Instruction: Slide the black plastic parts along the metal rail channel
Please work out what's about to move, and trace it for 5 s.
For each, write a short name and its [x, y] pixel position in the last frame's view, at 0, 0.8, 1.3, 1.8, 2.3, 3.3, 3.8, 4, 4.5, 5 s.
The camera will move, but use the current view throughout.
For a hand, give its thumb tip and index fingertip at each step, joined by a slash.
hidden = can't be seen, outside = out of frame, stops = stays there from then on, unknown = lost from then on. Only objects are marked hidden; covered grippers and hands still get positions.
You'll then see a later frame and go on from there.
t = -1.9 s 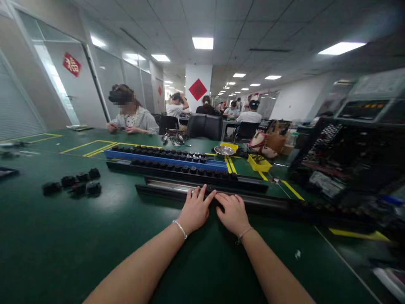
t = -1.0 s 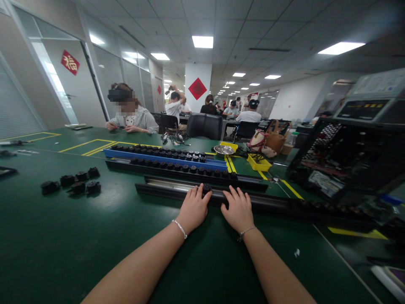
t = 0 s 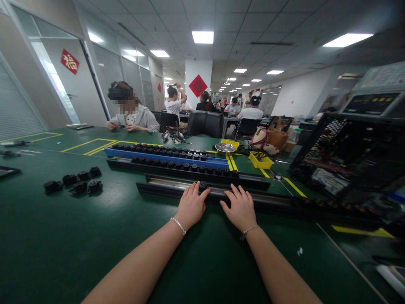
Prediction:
black plastic socket module: [203, 186] [203, 186] [197, 186] [195, 185] [192, 183] [183, 183] [179, 182] [177, 182] [172, 181] [169, 180]
left hand: [203, 202]/[209, 189] [203, 202]/[209, 188] [198, 202]/[204, 187] [199, 200]/[202, 187] [200, 192]/[199, 186] [190, 189]/[190, 184] [186, 187]/[185, 185] [184, 186]/[184, 184] [178, 185]/[180, 184] [173, 183]/[176, 182]
right hand: [223, 201]/[224, 193] [227, 200]/[230, 198] stops

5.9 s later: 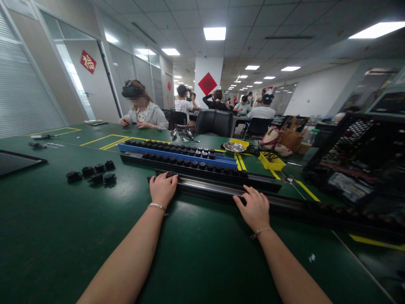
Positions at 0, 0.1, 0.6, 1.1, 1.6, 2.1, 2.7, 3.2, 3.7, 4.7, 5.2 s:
black plastic socket module: [171, 175] [170, 175] [168, 174] [162, 173] [159, 173] [154, 172] [141, 170] [111, 179] [118, 177] [111, 186] [111, 186]
left hand: [175, 176]/[177, 180] [175, 176]/[176, 180] [172, 176]/[173, 177] [167, 174]/[167, 174] [164, 173]/[164, 173] [159, 172]/[161, 173] [148, 169]/[150, 172] [120, 178]/[118, 178] [122, 174]/[115, 169] [218, 193]/[217, 188] [218, 193]/[216, 191]
right hand: [235, 196]/[240, 201] [235, 196]/[240, 200] [235, 197]/[240, 200] [235, 197]/[240, 201] [235, 197]/[240, 201] [234, 197]/[240, 201] [234, 197]/[240, 200] [235, 197]/[239, 200] [239, 197]/[239, 198] [284, 198]/[294, 189] [302, 205]/[307, 199]

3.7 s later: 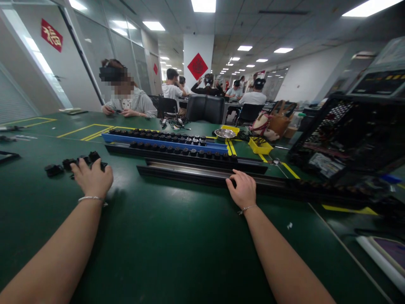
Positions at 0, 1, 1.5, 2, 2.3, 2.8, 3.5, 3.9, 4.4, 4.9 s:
black plastic socket module: [103, 167] [95, 176] stops
black plastic socket module: [294, 183] [294, 183] [294, 183] [293, 182] [292, 182] [288, 182] [282, 181] [278, 180] [275, 179] [271, 179]
left hand: [108, 164]/[100, 159] [208, 177]/[208, 173] [208, 178]/[207, 176] stops
right hand: [229, 180]/[229, 180] [270, 178]/[279, 169] [285, 183]/[290, 178] [289, 183]/[293, 175] [287, 183]/[292, 177] [282, 182]/[286, 176] [277, 180]/[280, 176] [274, 180]/[276, 175] [270, 179]/[271, 175] [267, 178]/[268, 174]

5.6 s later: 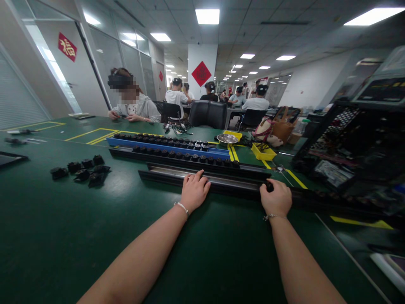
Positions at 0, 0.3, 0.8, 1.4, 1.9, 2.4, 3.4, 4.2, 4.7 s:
black plastic socket module: [270, 187] [268, 186] [265, 186] [261, 185] [258, 185] [253, 185] [246, 185] stops
right hand: [265, 185]/[266, 180] [264, 185]/[265, 180] [260, 184]/[261, 179] [257, 183]/[257, 178] [254, 183]/[254, 177] [248, 182]/[248, 179] [242, 183]/[241, 177] stops

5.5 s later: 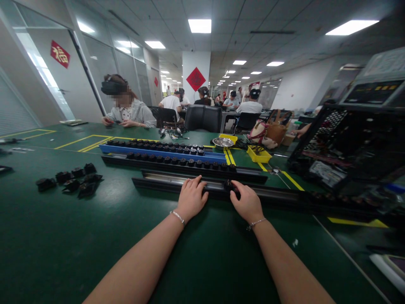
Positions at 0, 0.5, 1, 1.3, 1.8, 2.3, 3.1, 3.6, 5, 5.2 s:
black plastic socket module: [230, 186] [228, 186] [222, 184] [221, 183] [218, 184] [215, 184] [213, 182] [211, 183] [206, 182] [204, 181]
left hand: [207, 192]/[207, 184] [206, 195]/[209, 184] [206, 195]/[209, 185] [205, 196]/[209, 187] [204, 196]/[210, 184] [205, 202]/[216, 188] [209, 200]/[218, 185] [209, 197]/[217, 186] [213, 195]/[212, 185] [211, 193]/[210, 185]
right hand: [233, 191]/[231, 182] [231, 193]/[231, 186] [226, 195]/[223, 190] [227, 195]/[223, 191] [224, 196]/[221, 191] [221, 198]/[219, 190] [223, 197]/[218, 183] [223, 197]/[221, 188] [224, 197]/[223, 192] unknown

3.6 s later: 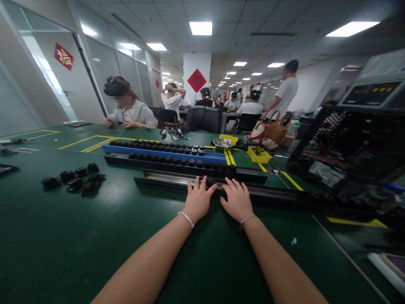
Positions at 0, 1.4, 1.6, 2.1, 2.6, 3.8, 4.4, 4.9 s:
black plastic socket module: [211, 182] [206, 181] [205, 180] [204, 180] [203, 181] [195, 179] [192, 178] [190, 177]
left hand: [209, 197]/[217, 185] [213, 194]/[212, 185] [211, 192]/[210, 184] [211, 194]/[211, 183] [211, 190]/[210, 183] [201, 184]/[201, 182] [199, 183]/[199, 181] [196, 182]/[197, 181]

